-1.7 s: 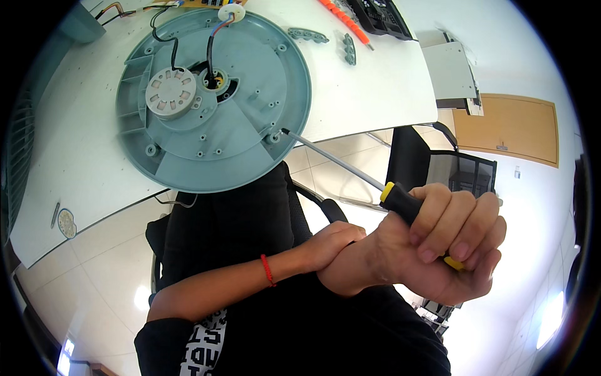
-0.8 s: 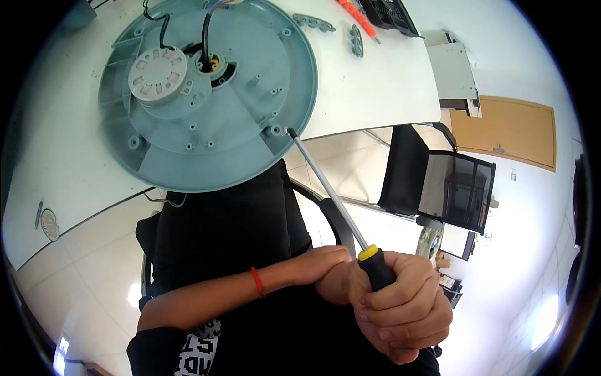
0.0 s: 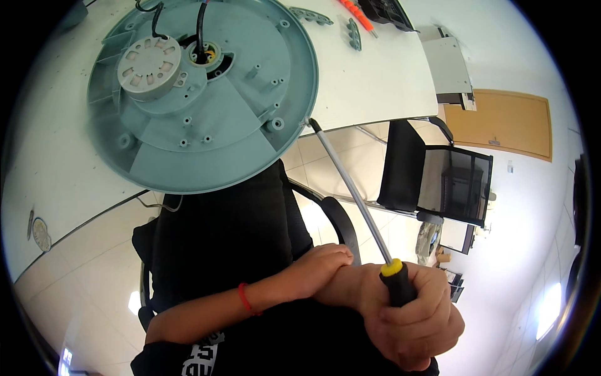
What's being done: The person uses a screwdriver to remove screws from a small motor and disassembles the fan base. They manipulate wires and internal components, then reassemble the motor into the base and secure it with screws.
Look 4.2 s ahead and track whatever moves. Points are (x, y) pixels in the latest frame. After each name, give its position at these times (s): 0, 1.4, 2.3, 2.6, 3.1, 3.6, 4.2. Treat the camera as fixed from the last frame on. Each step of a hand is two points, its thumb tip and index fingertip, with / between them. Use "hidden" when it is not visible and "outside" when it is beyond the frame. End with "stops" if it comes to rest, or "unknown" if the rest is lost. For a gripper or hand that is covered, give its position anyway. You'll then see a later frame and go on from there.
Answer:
black and yellow screwdriver: (393, 272) (348, 254) (339, 256) (336, 258) (346, 258) (366, 249) (385, 229)
small silver screw: (307, 121) (285, 111) (280, 113) (279, 114) (279, 117) (281, 116) (285, 113)
left hand: (348, 259)/(348, 270) (309, 177)/(341, 194) (301, 180)/(332, 196) (297, 183)/(331, 198) (302, 182)/(329, 202) (305, 170)/(341, 190) (313, 160)/(350, 172)
right hand: (432, 370)/(416, 348) (379, 348)/(358, 331) (361, 342)/(350, 327) (356, 346)/(344, 331) (377, 349)/(362, 332) (431, 349)/(395, 334) (459, 359)/(451, 320)

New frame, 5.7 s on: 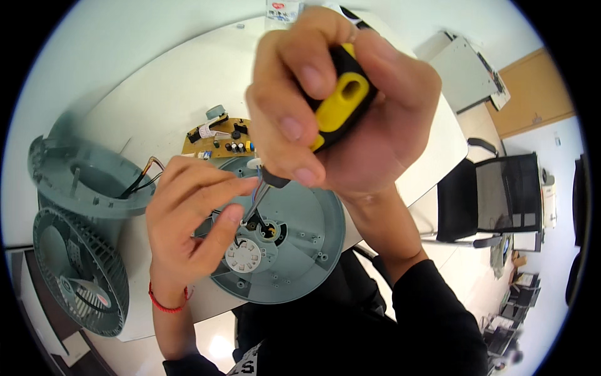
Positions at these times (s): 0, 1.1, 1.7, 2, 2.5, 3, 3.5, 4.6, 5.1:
black and yellow screwdriver: (282, 170) (252, 172) (245, 181) (183, 132) (239, 230) (236, 231) (227, 238) stops
left hand: (235, 207)/(246, 186) (232, 213)/(242, 201) (235, 223)/(233, 208) (221, 223)/(192, 184) (229, 218)/(200, 168) (233, 226)/(205, 173) (231, 235)/(204, 182) (239, 247)/(210, 193) (244, 250)/(216, 195)
right hand: (403, 23)/(332, 83) (271, 75)/(227, 142) (225, 76)/(235, 183) (237, 183)/(199, 212) (247, 300)/(179, 234) (270, 271)/(198, 230) (265, 281)/(202, 228) (239, 300)/(210, 228) (243, 284)/(220, 221)

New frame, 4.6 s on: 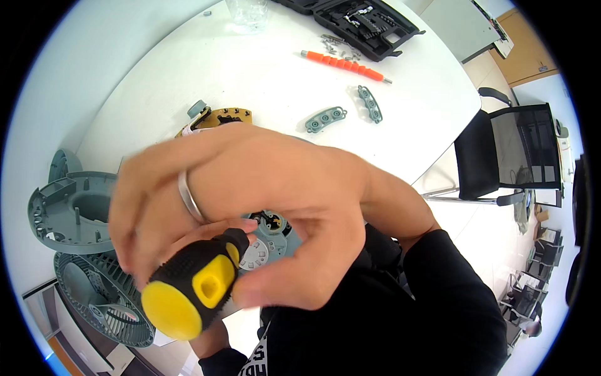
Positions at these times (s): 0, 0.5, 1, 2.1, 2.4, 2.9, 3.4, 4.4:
black and yellow screwdriver: (227, 247) (226, 246) (220, 246) (229, 213) (241, 198) (228, 200) (221, 192) (216, 188)
left hand: (248, 242)/(207, 195) (253, 245)/(213, 196) (253, 252)/(211, 203) (260, 269)/(230, 223) (253, 269)/(234, 227) (254, 268)/(245, 239) (258, 267)/(250, 236) (265, 275)/(251, 246)
right hand: (231, 317)/(188, 254) (237, 298)/(202, 239) (217, 286)/(176, 240) (227, 262)/(149, 201) (251, 251)/(168, 188) (239, 262)/(164, 196) (252, 262)/(167, 196) (226, 250)/(162, 182)

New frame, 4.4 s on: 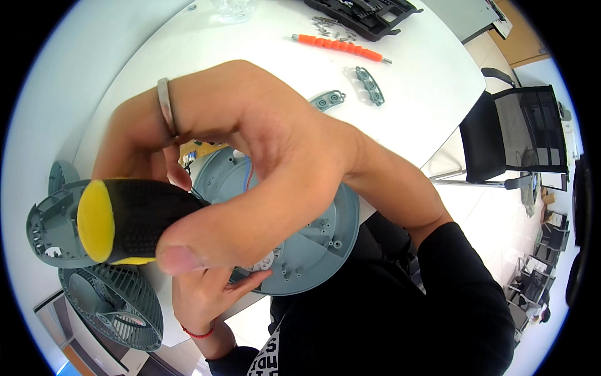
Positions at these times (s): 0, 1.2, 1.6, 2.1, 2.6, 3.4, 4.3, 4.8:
black and yellow screwdriver: (184, 205) (181, 260) (185, 259) (181, 262) (181, 258) (180, 258) (184, 254) (181, 253)
left hand: (266, 276)/(247, 248) (260, 273)/(238, 240) (257, 269)/(234, 243) (258, 268)/(234, 242) (260, 270)/(243, 240) (257, 271)/(248, 238) (250, 274)/(238, 243) (252, 271)/(242, 243)
right hand: (196, 278)/(132, 202) (278, 340)/(172, 246) (289, 329)/(168, 249) (284, 330)/(164, 246) (284, 335)/(173, 238) (269, 329)/(172, 225) (282, 321)/(172, 223) (286, 317)/(162, 212)

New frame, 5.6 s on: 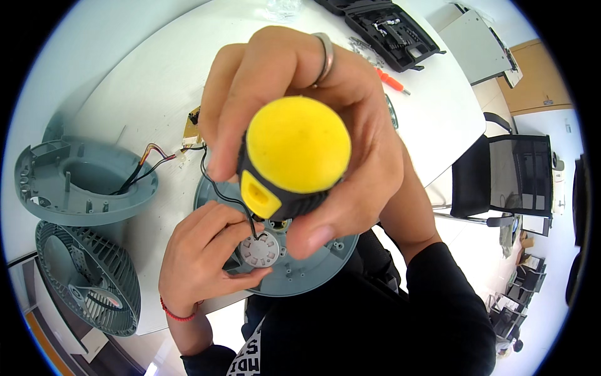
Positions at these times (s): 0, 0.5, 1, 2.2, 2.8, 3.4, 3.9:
black and yellow screwdriver: (276, 196) (250, 203) (232, 211) (246, 211) (241, 205) (275, 201) (263, 200)
left hand: (259, 265)/(253, 232) (257, 265)/(245, 226) (268, 268)/(242, 235) (268, 270)/(251, 238) (273, 271)/(257, 232) (267, 263)/(248, 239) (262, 273)/(240, 233)
right hand: (292, 253)/(227, 156) (316, 265)/(238, 152) (343, 291)/(274, 170) (370, 275)/(277, 181) (322, 270)/(229, 141) (281, 266)/(211, 133) (267, 254)/(199, 125)

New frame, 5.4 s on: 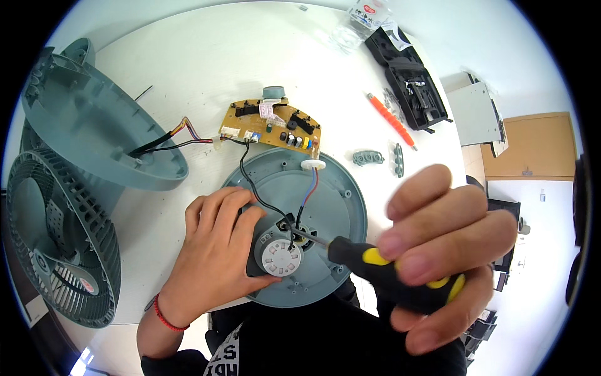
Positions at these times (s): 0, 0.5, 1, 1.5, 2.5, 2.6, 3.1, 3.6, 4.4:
black and yellow screwdriver: (346, 252) (344, 255) (355, 253) (360, 249) (436, 254) (487, 260) (407, 262) (372, 258) (376, 258)
left hand: (270, 275)/(259, 216) (273, 275)/(263, 217) (272, 273)/(264, 212) (273, 271)/(261, 215) (276, 261)/(262, 223) (274, 262)/(263, 228) (269, 263)/(268, 237) (283, 267)/(262, 226) (291, 270)/(281, 238)
right hand: (393, 334)/(423, 373) (410, 331)/(420, 336) (361, 272)/(380, 251) (345, 254)/(361, 234) (434, 238)/(501, 178) (483, 251)/(548, 196) (390, 254)/(404, 241) (355, 256)/(365, 241) (355, 258)/(362, 249)

